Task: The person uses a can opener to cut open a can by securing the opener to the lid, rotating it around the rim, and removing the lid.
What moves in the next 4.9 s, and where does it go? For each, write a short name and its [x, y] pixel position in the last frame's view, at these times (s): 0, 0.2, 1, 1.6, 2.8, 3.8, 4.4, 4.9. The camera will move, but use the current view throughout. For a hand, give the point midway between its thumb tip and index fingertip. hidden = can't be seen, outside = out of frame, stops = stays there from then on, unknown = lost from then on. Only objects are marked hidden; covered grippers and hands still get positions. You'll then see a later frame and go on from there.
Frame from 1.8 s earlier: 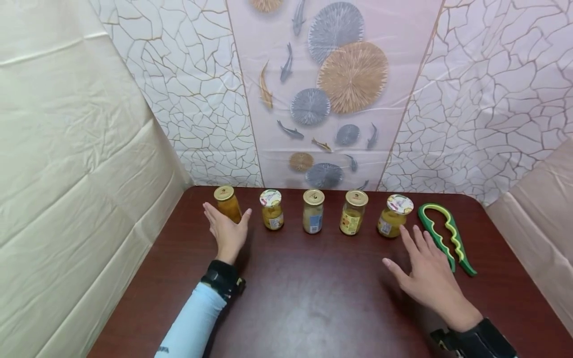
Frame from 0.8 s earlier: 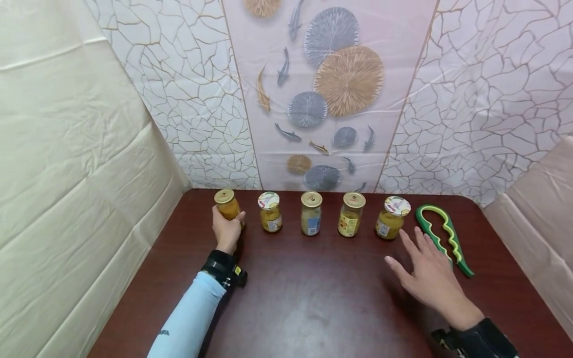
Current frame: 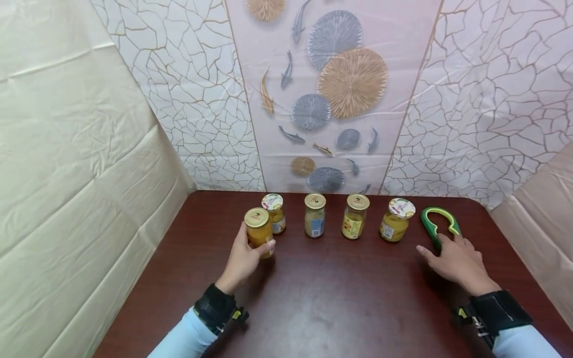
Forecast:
glass jar of orange fruit: [261, 235] [267, 240] [280, 245] [281, 246] [289, 256] [300, 256] [319, 262] [329, 267]
gold metal jar lid: [256, 217] [263, 223] [276, 228] [276, 229] [286, 238] [297, 238] [320, 243] [336, 248]
green and yellow jar opener: [444, 232] [444, 232] [442, 231] [443, 230] [447, 235] [441, 209] [380, 231] [342, 245]
left hand: [272, 227] [280, 233] [293, 237] [294, 240] [302, 248] [313, 247] [332, 252] [343, 261]
right hand: [434, 242] [435, 243] [445, 242] [449, 243] [453, 247] [442, 226] [384, 244] [351, 257]

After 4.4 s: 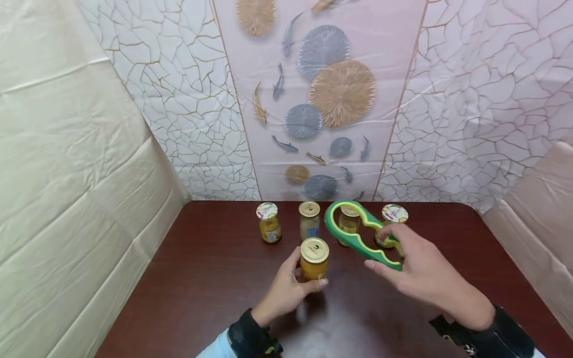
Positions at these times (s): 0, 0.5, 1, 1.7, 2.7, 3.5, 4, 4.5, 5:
glass jar of orange fruit: [313, 268] [323, 274] [321, 279] [320, 282] [324, 298] [323, 291] [306, 286] [284, 265] [247, 244]
gold metal jar lid: [314, 250] [330, 254] [331, 257] [329, 261] [329, 276] [328, 266] [344, 241] [355, 237] [374, 236]
green and yellow jar opener: [363, 235] [328, 251] [324, 255] [322, 258] [321, 276] [321, 268] [337, 240] [348, 234] [368, 233]
left hand: [326, 258] [338, 267] [340, 267] [338, 270] [342, 290] [337, 285] [322, 287] [300, 262] [260, 239]
right hand: [376, 250] [344, 263] [338, 263] [347, 263] [347, 271] [345, 262] [358, 240] [370, 239] [390, 239]

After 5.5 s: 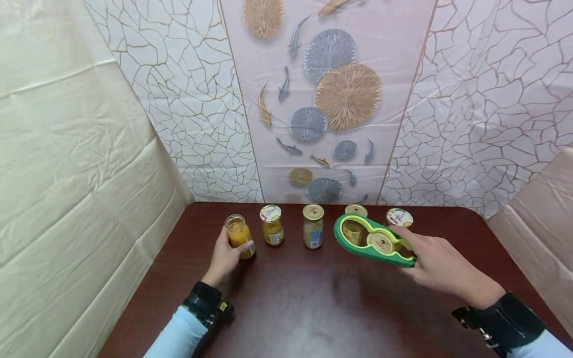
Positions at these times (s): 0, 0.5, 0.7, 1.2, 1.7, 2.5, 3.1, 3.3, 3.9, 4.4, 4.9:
glass jar of orange fruit: [240, 237] [239, 229] stops
gold metal jar lid: [381, 244] [385, 246] [383, 248] [382, 248] [383, 248] [359, 246] [345, 250] [343, 252] [344, 253] [322, 262] [297, 250]
green and yellow jar opener: [374, 241] [378, 243] [376, 245] [375, 244] [377, 245] [352, 244] [338, 248] [336, 249] [335, 250] [351, 244] [365, 236]
left hand: [251, 231] [249, 225] [248, 222] [247, 224] [272, 257] [319, 265] [336, 242] [343, 241] [347, 244] [331, 249] [305, 246]
right hand: [395, 246] [398, 250] [396, 251] [396, 250] [396, 251] [376, 247] [359, 250] [355, 251] [355, 251] [371, 247] [386, 240]

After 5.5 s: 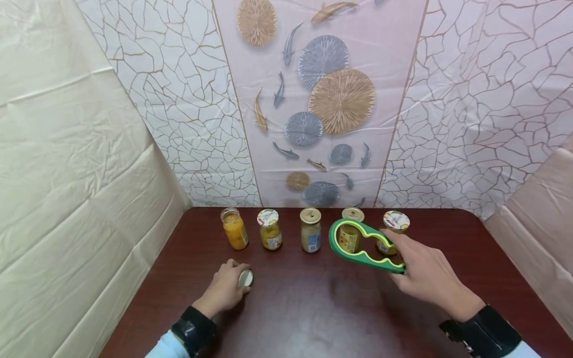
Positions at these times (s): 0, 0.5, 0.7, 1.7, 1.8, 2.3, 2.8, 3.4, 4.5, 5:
gold metal jar lid: [245, 278] [236, 274] stops
green and yellow jar opener: [366, 246] [370, 247] [370, 246] [412, 230] [413, 230] [409, 231] [404, 235] [401, 236] [360, 237] [329, 242]
short glass jar of yellow fruit: [270, 235] [270, 235] [270, 235] [270, 235] [270, 235] [270, 235] [269, 230] [270, 233] [309, 259] [321, 262]
white patterned jar lid: [268, 217] [268, 217] [268, 217] [268, 217] [268, 217] [268, 217] [268, 217] [268, 220] [313, 242] [330, 242]
left hand: [259, 277] [249, 272] [248, 272] [274, 272] [276, 273] [275, 241] [278, 223] [280, 222] [326, 248] [341, 246]
right hand: [388, 249] [391, 251] [392, 251] [429, 238] [430, 238] [425, 239] [422, 243] [419, 242] [374, 240] [354, 242]

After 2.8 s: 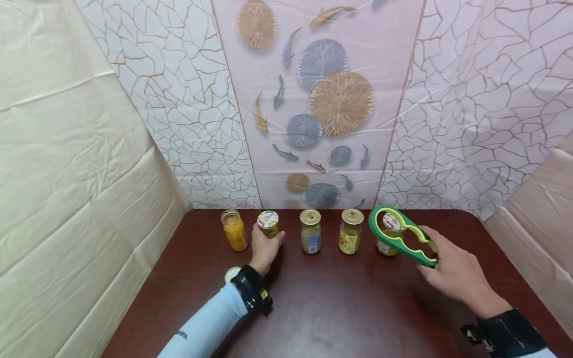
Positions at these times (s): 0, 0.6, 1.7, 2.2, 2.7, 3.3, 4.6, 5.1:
green and yellow jar opener: [403, 236] [400, 237] [359, 238] [328, 243] [325, 243] [326, 251] [322, 258] [323, 265]
short glass jar of yellow fruit: [269, 232] [270, 234] [309, 259] [320, 263] [323, 265] [321, 271] hidden [320, 274]
white patterned jar lid: [268, 219] [268, 221] [313, 243] [330, 243] [333, 246] [333, 254] [330, 260] [331, 264]
left hand: [278, 224] [280, 223] [326, 249] [341, 247] [340, 246] [341, 258] [343, 268] [345, 275]
right hand: [421, 244] [419, 243] [374, 241] [353, 242] [352, 243] [348, 251] [348, 253] [348, 258]

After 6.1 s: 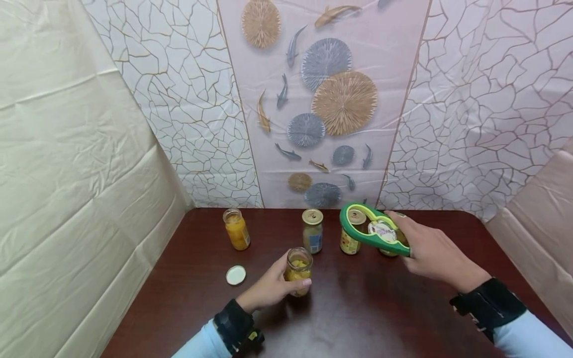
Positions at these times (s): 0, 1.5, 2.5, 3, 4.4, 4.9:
green and yellow jar opener: [376, 230] [369, 245] [368, 247] [369, 250] [336, 271] [338, 260]
short glass jar of yellow fruit: [299, 271] [276, 234] stops
white patterned jar lid: [382, 232] [376, 247] [374, 249] [374, 252] [344, 273] [343, 264]
left hand: [314, 263] [289, 227] [283, 235] [288, 256] [351, 265] [347, 253]
right hand: [396, 232] [394, 245] [390, 248] [391, 252] [351, 266] [362, 246]

